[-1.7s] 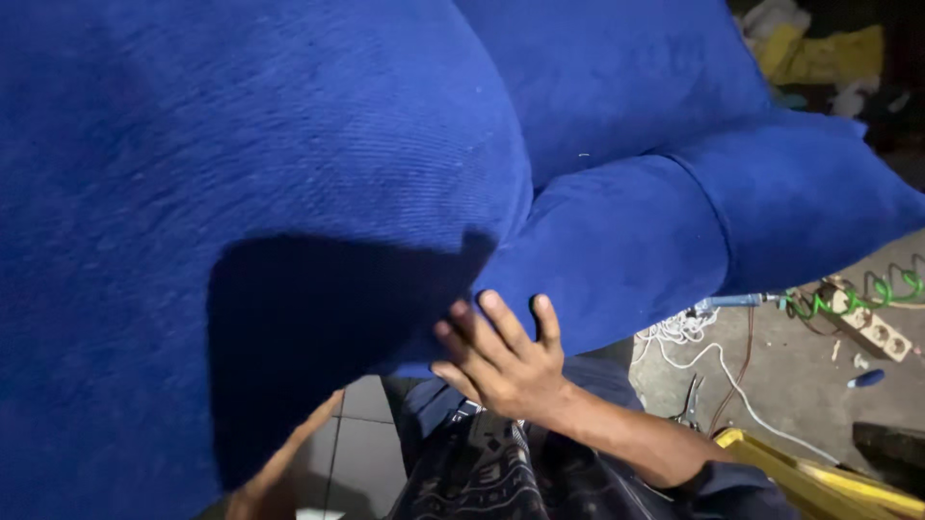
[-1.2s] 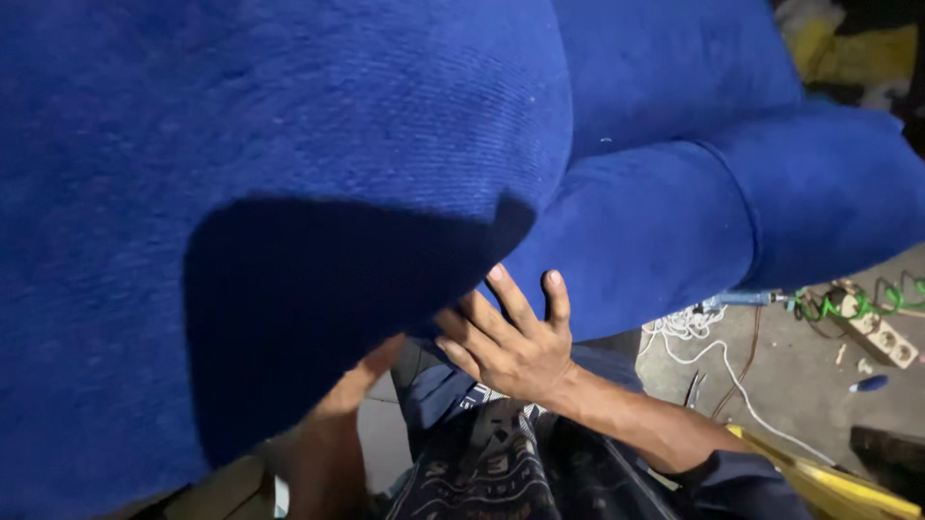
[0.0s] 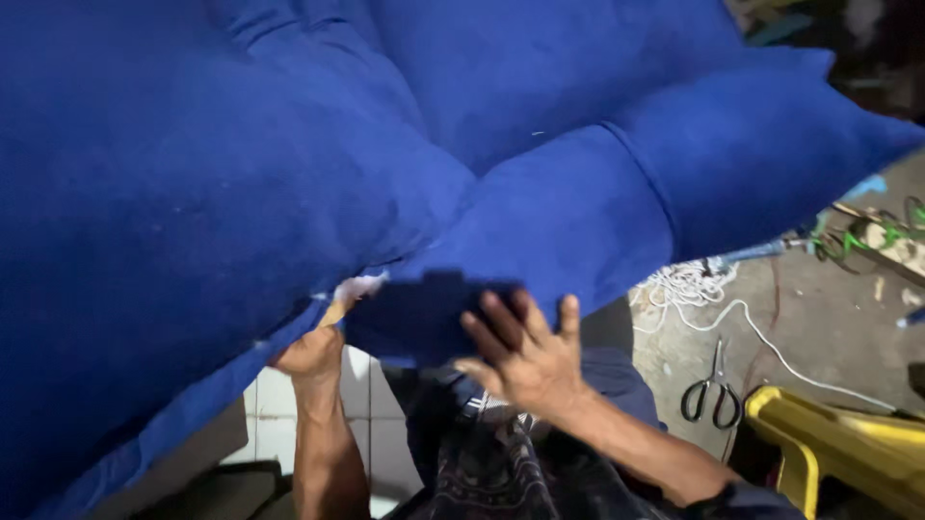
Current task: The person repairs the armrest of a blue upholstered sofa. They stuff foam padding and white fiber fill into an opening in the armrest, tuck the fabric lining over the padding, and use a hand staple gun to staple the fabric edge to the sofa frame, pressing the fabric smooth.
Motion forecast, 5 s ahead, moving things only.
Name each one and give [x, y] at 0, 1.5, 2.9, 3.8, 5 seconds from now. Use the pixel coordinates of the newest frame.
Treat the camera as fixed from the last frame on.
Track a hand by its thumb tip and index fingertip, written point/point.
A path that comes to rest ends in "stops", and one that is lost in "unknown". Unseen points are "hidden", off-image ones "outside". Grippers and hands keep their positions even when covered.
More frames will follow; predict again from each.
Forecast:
blue upholstered sofa: [405, 173] [447, 177] [493, 146] [435, 189] [513, 134]
left hand: [332, 281]/[302, 276] [435, 288]/[430, 272] [424, 251]/[420, 236] [388, 316]/[391, 313] [514, 229]/[512, 222]
right hand: [451, 365]/[460, 318] [546, 316]/[515, 293] [815, 204]/[862, 156] [689, 198]/[687, 129] [524, 315]/[579, 263]

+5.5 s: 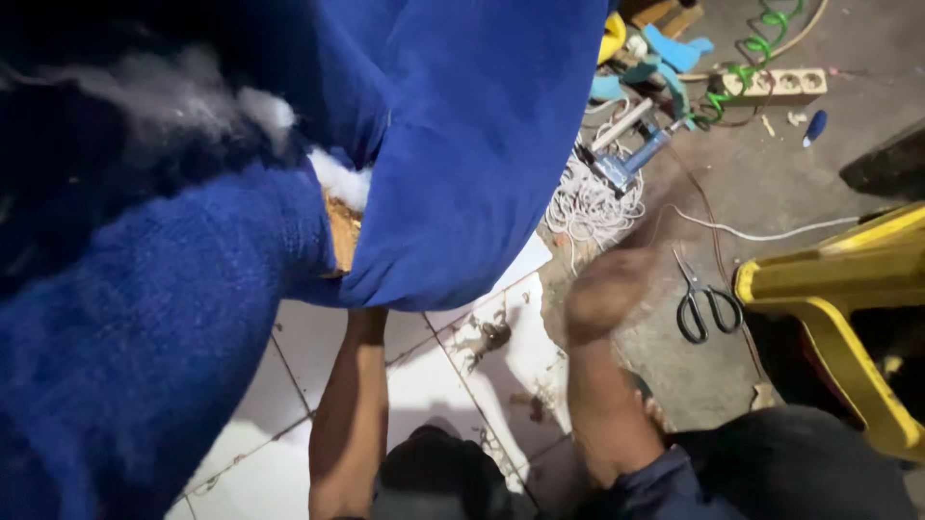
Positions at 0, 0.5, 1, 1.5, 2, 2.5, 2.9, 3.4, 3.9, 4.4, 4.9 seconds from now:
blue upholstered sofa: [318, 144] [299, 136] [307, 132] [293, 128] [294, 176] [266, 178] [314, 83] [300, 105] [314, 108] [315, 106] [337, 112]
blue pneumatic staple gun: [629, 153] [629, 153] [629, 153] [629, 153] [615, 155] [600, 271] [498, 357] [493, 341] [495, 334] stops
left hand: [403, 231]/[396, 224] [376, 249]/[368, 240] [366, 257]/[355, 245] [376, 254]/[363, 239] [379, 253]/[363, 234] [418, 169]/[402, 145] [450, 161]/[435, 133] [481, 158]/[463, 118] [481, 161]/[470, 123] [486, 156]/[476, 122] [490, 152]/[481, 116]
right hand: [594, 270]/[614, 164] [559, 251]/[617, 167] [523, 246]/[561, 173] [473, 261]/[513, 203] [621, 177]/[586, 145] [605, 300]/[580, 258] [520, 384]/[495, 336] [514, 359]/[496, 309] [512, 358]/[504, 306] stops

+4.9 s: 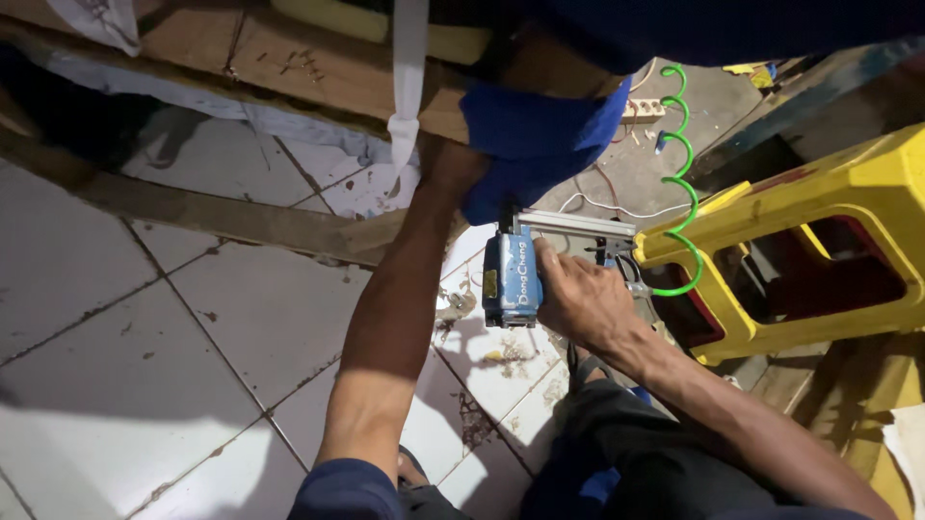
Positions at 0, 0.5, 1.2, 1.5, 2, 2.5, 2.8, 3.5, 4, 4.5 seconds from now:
blue upholstered sofa: [347, 65] [358, 59] [361, 63] [366, 41] [373, 55] [369, 41] [372, 38] [387, 39] [341, 32] [285, 50]
blue pneumatic staple gun: [532, 266] [557, 267] [560, 240] [579, 247] [566, 218] [590, 244] [583, 231] [590, 210] [570, 278] [572, 243]
left hand: [496, 120]/[492, 87] [502, 108]/[490, 82] [499, 118]/[489, 87] [518, 94]/[504, 58] [511, 97]/[510, 77] [515, 96]/[511, 75] [512, 103]/[515, 91] [508, 112]/[509, 91] [489, 131]/[481, 100] [461, 190]/[447, 163]
right hand: [538, 293]/[540, 241] [568, 288]/[559, 235] [565, 271]/[567, 224] [584, 270]/[576, 218] [574, 252]/[564, 201] [604, 271]/[593, 233] [587, 257]/[582, 201] [574, 249]/[595, 201] [550, 304]/[549, 259] [557, 268]/[549, 235]

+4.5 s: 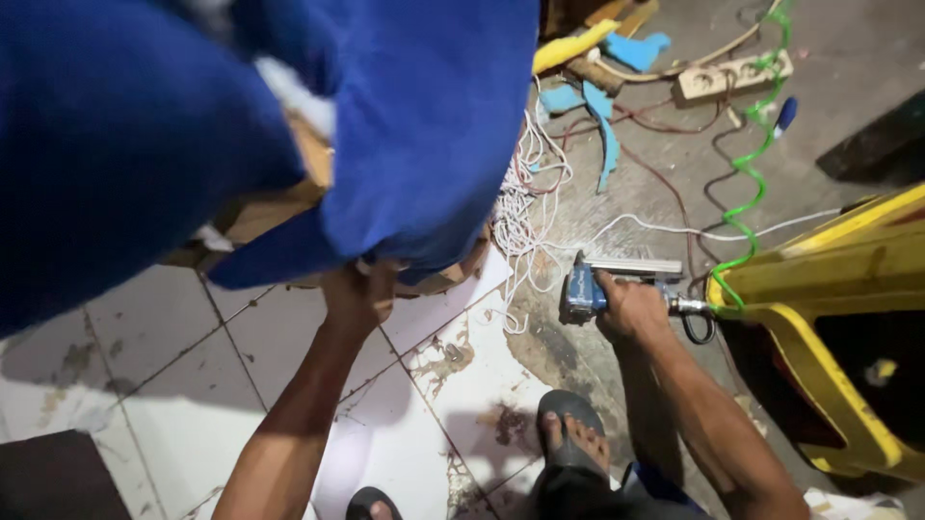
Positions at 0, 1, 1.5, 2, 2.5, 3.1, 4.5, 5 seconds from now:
blue upholstered sofa: [275, 130] [231, 174] [178, 322] [131, 455] outside [22, 321] stops
blue pneumatic staple gun: [607, 286] [593, 259] stops
left hand: [400, 260]/[381, 233] [156, 315]/[60, 226] unknown
right hand: [600, 311]/[592, 269] [523, 303]/[510, 274] [522, 282]/[504, 251] [505, 282]/[490, 257] [519, 408]/[508, 399] [374, 112]/[363, 116] outside outside

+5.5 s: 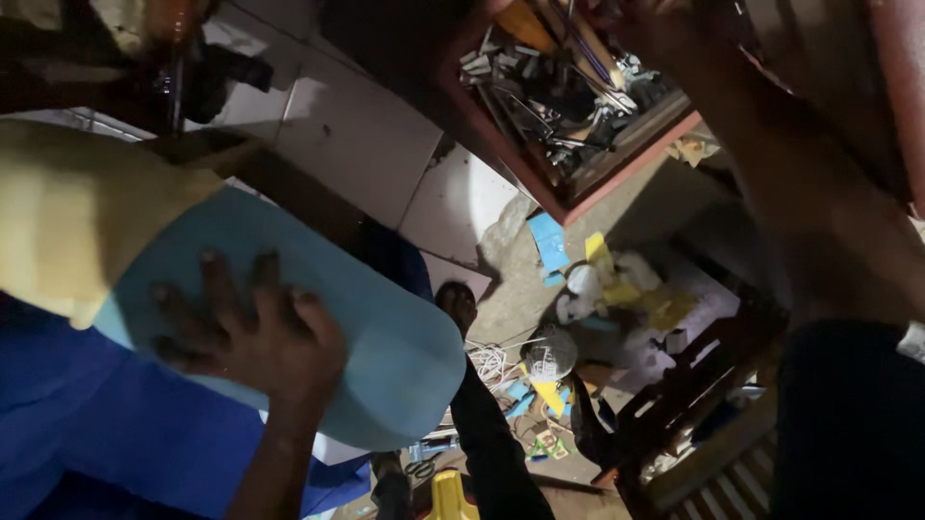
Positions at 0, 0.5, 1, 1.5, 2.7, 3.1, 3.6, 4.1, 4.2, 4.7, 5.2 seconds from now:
blue pneumatic staple gun: [437, 442] [437, 442] [437, 442] hidden [436, 437] [454, 465] [472, 513] [504, 493] [502, 496] [487, 477] [489, 489]
strip of metal staples: hidden hidden [605, 177] outside [397, 426] [374, 450] [399, 474] [425, 498] [438, 509] outside hidden
left hand: [293, 289]/[269, 257] [299, 283]/[275, 250] [291, 265]/[266, 229] outside/[417, 497] [398, 434]/[403, 421] [376, 461]/[383, 443] outside/[445, 512] [431, 502]/[433, 492] [431, 515]/[443, 506] outside outside/[428, 512]

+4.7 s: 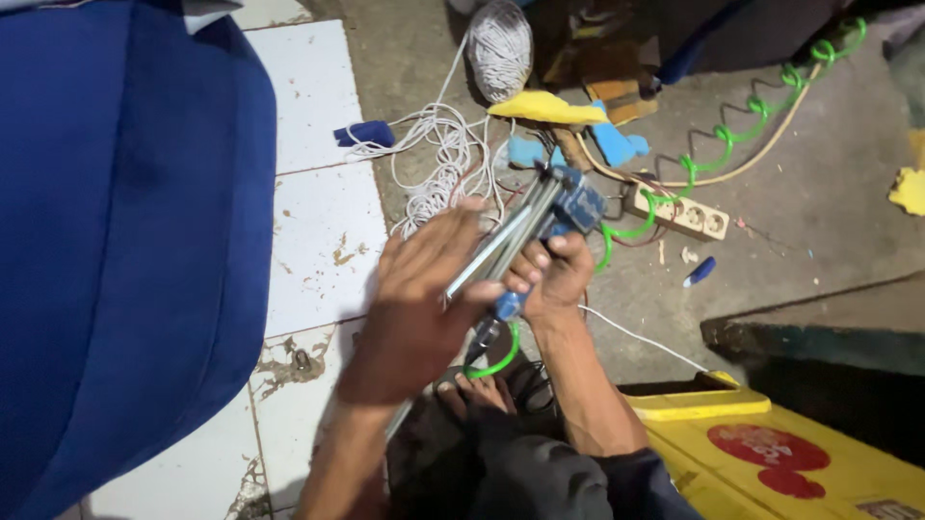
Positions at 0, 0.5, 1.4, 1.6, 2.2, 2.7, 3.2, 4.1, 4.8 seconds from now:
blue pneumatic staple gun: [538, 231] [534, 209] [344, 253] [328, 260] [365, 245] [365, 252] [383, 252] [396, 263] [450, 233]
beige power cable with plug: [726, 175] [726, 175] [719, 183] [705, 185] [829, 211] [804, 223] [796, 245] hidden hidden
left hand: [475, 280]/[466, 220] [416, 301]/[430, 296] [308, 286]/[309, 265] [294, 291]/[293, 266] [329, 282]/[327, 256] [329, 286]/[323, 262] [360, 291]/[351, 267] [397, 306]/[396, 285] outside
right hand: [563, 239]/[544, 237] [562, 208]/[553, 225] [609, 156]/[613, 145] [553, 138]/[582, 119] [681, 222]/[694, 212] [659, 205]/[677, 206] [664, 208]/[677, 211] [421, 219]/[410, 217] [452, 215]/[466, 208]

